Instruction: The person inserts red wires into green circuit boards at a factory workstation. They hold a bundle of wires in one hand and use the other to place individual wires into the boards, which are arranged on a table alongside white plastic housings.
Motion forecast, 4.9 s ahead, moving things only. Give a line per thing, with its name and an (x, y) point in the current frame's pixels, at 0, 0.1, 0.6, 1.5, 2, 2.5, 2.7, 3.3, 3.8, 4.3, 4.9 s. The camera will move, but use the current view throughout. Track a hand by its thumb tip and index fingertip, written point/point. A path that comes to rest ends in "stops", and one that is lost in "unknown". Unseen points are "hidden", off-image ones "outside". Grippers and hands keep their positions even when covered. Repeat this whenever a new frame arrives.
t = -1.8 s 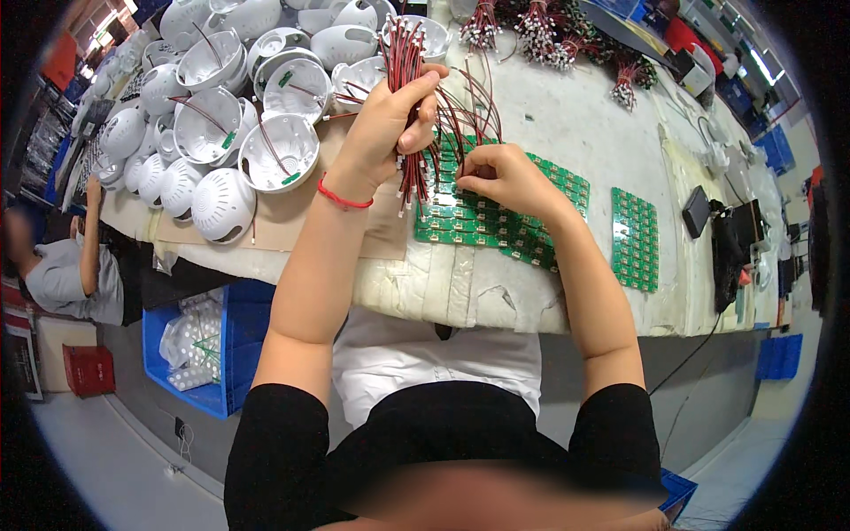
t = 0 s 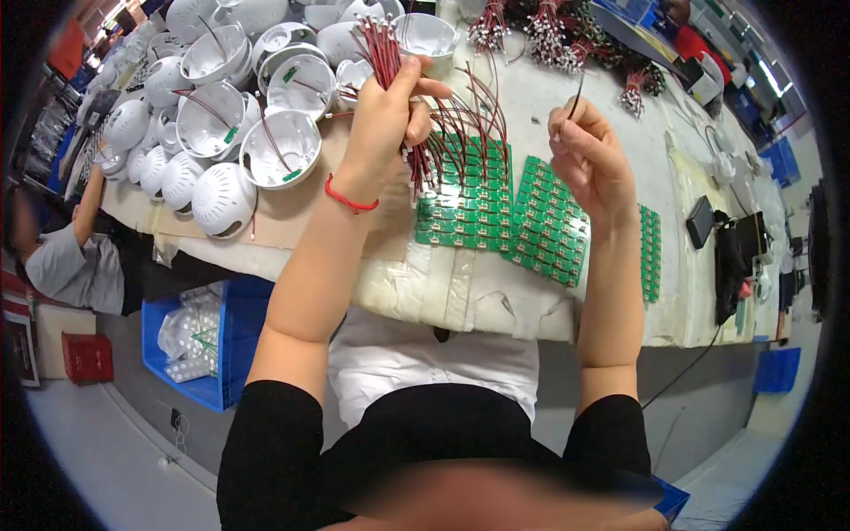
bundle of red wires: (398, 96) (390, 96) (393, 97) (402, 87) (415, 86) (405, 94) (402, 95) (409, 99) (439, 115) (422, 111) (413, 112)
red wire with white connectors: (579, 90) (559, 115) (492, 139) (485, 129) (490, 127) (489, 140) (485, 144) (486, 141) hidden hidden hidden
left hand: (412, 59)/(429, 66) (403, 58)/(421, 63) (411, 63)/(424, 65) (421, 61)/(427, 84) (428, 59)/(435, 67) (423, 64)/(430, 68) (421, 67)/(432, 67) (428, 72)/(439, 71) (457, 84)/(467, 87) (433, 69)/(448, 78) (428, 74)/(442, 82)
right hand: (554, 131)/(555, 135) (521, 148)/(519, 147) (491, 189)/(493, 184) (495, 188)/(500, 181) (502, 191)/(505, 181) (496, 192)/(502, 187) (494, 193)/(498, 189) (489, 192)/(495, 190) (489, 159)/(498, 162) (460, 181)/(470, 179) (528, 160)/(527, 160)

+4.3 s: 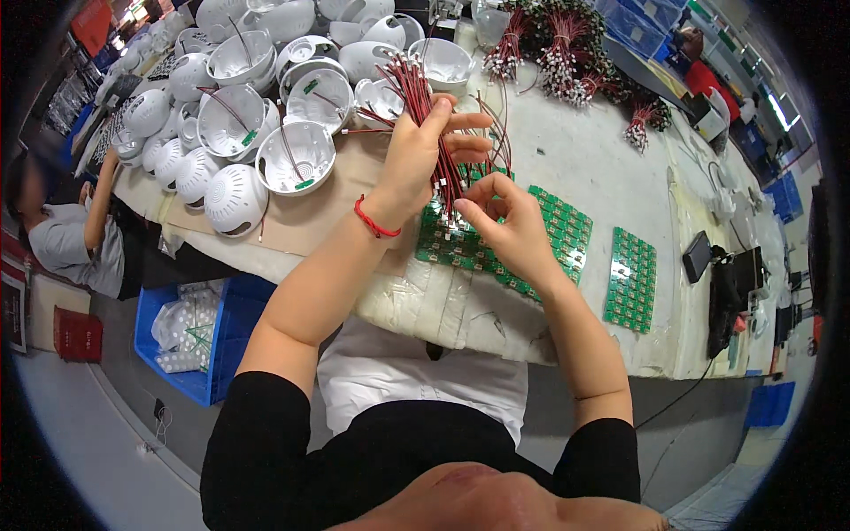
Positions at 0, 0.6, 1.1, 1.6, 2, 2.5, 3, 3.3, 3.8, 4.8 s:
bundle of red wires: (430, 135) (422, 136) (422, 135) (420, 131) (417, 136) (432, 145) (433, 140) (432, 131) (405, 125) (409, 123)
red wire with white connectors: hidden (575, 151) (512, 166) (488, 152) (474, 156) (485, 162) hidden hidden hidden hidden
red wire with white connectors: hidden hidden hidden hidden hidden hidden hidden (478, 170) (466, 157) (443, 171)
left hand: (444, 96)/(457, 105) (439, 101)/(452, 109) (440, 101)/(455, 108) (437, 100)/(450, 108) (434, 101)/(452, 104) (453, 111)/(464, 118) (452, 102)/(463, 108) (455, 100)/(465, 112) (420, 83)/(436, 88) (431, 88)/(445, 90)
right hand: (461, 204)/(471, 203) (527, 188)/(526, 188) (510, 219)/(511, 213) (509, 224)/(508, 217) (502, 224)/(498, 220) (497, 211)/(508, 216) (460, 236)/(475, 230) (497, 233)/(505, 231) (461, 198)/(464, 200) (448, 211)/(452, 210)

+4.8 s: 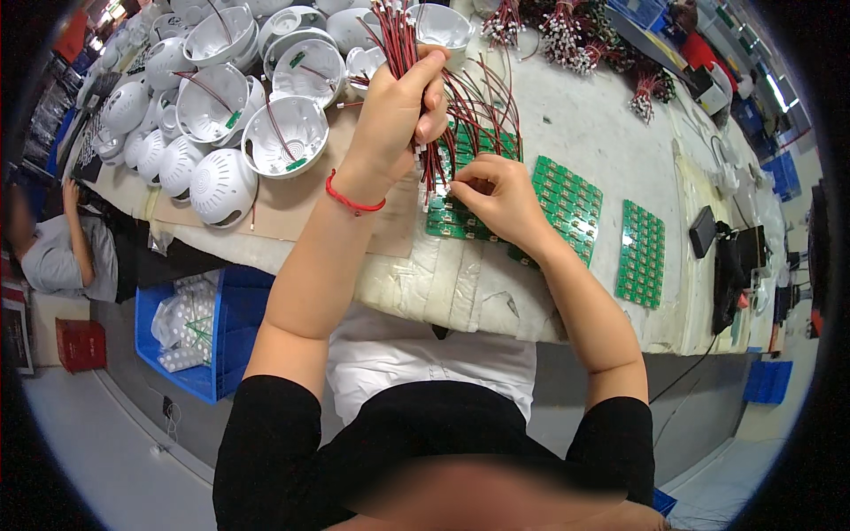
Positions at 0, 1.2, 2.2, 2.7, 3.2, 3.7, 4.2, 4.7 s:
bundle of red wires: (413, 93) (416, 95) (455, 109) (464, 98) (440, 95) (405, 95) (415, 99) (413, 97)
red wire with white connectors: hidden hidden hidden (483, 156) (531, 70) (641, 135) (498, 134) (501, 131)
left hand: (437, 54)/(452, 56) (431, 52)/(447, 56) (477, 83)/(487, 95) (496, 87)/(492, 115) (466, 61)/(479, 92) (423, 49)/(430, 55) (440, 59)/(442, 71) (437, 59)/(447, 64)
right hand: (455, 186)/(460, 185) (455, 195)/(464, 190) (475, 181)/(484, 176) (493, 174)/(486, 183) (552, 148)/(545, 155) (647, 144)/(639, 156) (480, 188)/(485, 186) (482, 189)/(488, 186)

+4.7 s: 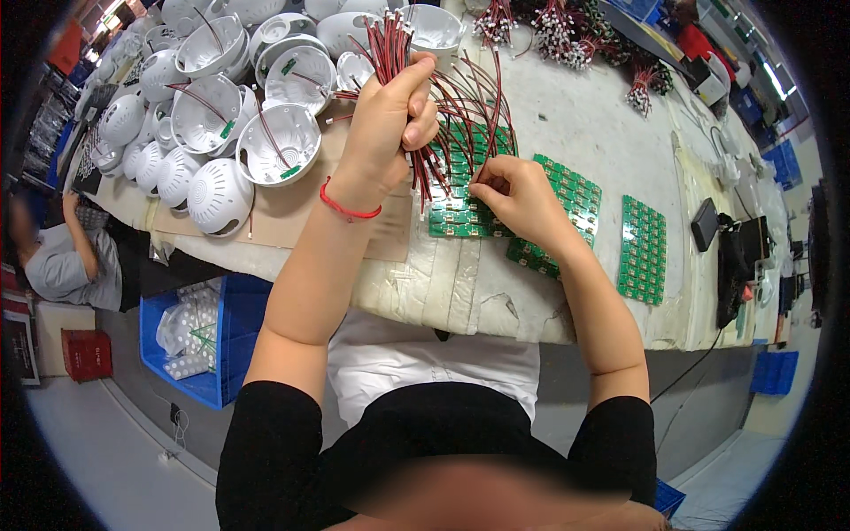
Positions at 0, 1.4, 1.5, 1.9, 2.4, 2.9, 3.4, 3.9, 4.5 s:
bundle of red wires: (402, 101) (416, 109) (421, 108) (410, 96) (406, 99) (404, 97) (400, 99) (413, 103) (406, 100)
red wire with white connectors: hidden (438, 148) (447, 153) (628, 104) (508, 134) (489, 137) (491, 133) hidden hidden
red wire with white connectors: hidden hidden hidden hidden hidden hidden hidden (496, 130) (518, 134)
left hand: (424, 61)/(435, 65) (427, 64)/(443, 69) (436, 60)/(452, 68) (434, 56)/(449, 74) (421, 57)/(438, 69) (420, 58)/(437, 71) (409, 53)/(433, 63) (424, 55)/(446, 69) (420, 61)/(443, 70)
right hand: (478, 190)/(483, 187) (456, 203)/(470, 199) (465, 207)/(474, 205) (619, 153)/(611, 151) (505, 187)/(508, 185) (500, 192)/(502, 185) (498, 185)/(510, 185) (524, 194)/(533, 192) (525, 189)/(525, 184)

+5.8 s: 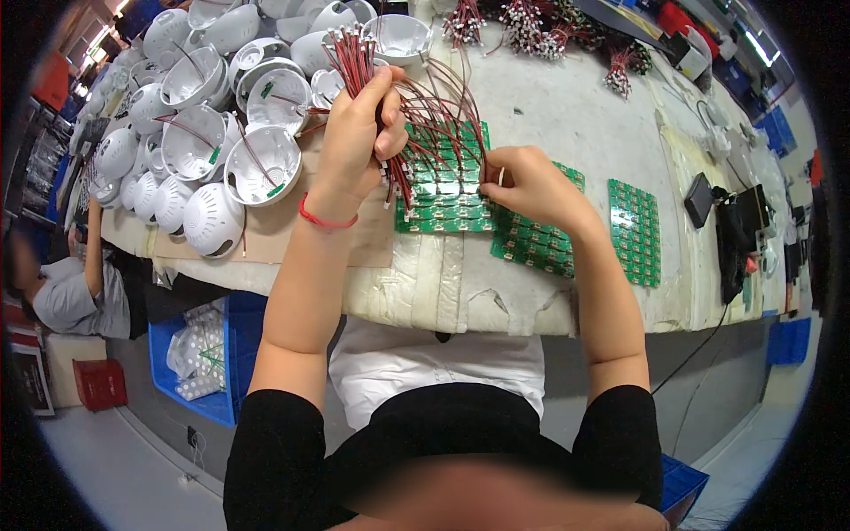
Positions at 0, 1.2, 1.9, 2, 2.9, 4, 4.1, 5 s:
bundle of red wires: (371, 112) (386, 109) (368, 107) (375, 104) (371, 106) (391, 103) (391, 102) (373, 103)
red wire with white connectors: hidden hidden hidden hidden hidden (437, 144) (453, 113) (439, 144)
left hand: (383, 71)/(402, 76) (394, 69)/(417, 81) (376, 66)/(400, 70) (387, 70)/(407, 78) (372, 66)/(388, 59) (398, 70)/(422, 76) (400, 69)/(429, 82) (391, 71)/(409, 70)
right hand: (492, 186)/(493, 180) (465, 192)/(466, 200) (429, 187)/(434, 182) (424, 191)/(427, 186) (426, 203)/(430, 197) (460, 194)/(462, 192) (490, 175)/(486, 175) (456, 200)/(458, 196)

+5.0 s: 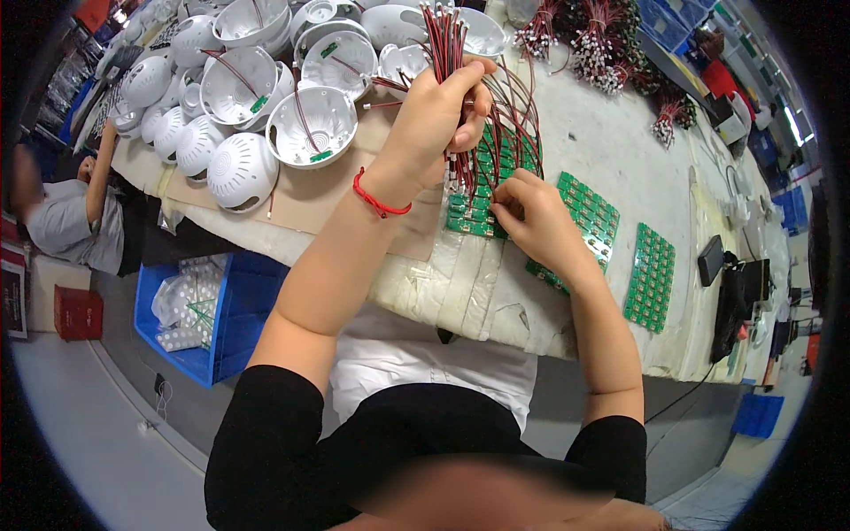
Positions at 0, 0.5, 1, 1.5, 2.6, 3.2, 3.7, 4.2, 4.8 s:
bundle of red wires: (452, 93) (450, 99) (457, 105) (452, 96) (476, 103) (475, 107) (468, 109) stops
red wire with white connectors: hidden hidden hidden (598, 128) (512, 144) (474, 178) (446, 204) (475, 176) (465, 191)
left hand: (480, 67)/(495, 71) (467, 62)/(481, 66) (470, 64)/(488, 71) (463, 56)/(483, 80) (505, 84)/(519, 100) (505, 85)/(516, 101) (497, 84)/(508, 94) stops
right hand: (501, 208)/(503, 204) (496, 205)/(500, 201) (492, 210)/(502, 213) (574, 165)/(567, 171) (523, 206)/(524, 202) (516, 212)/(521, 206) stops

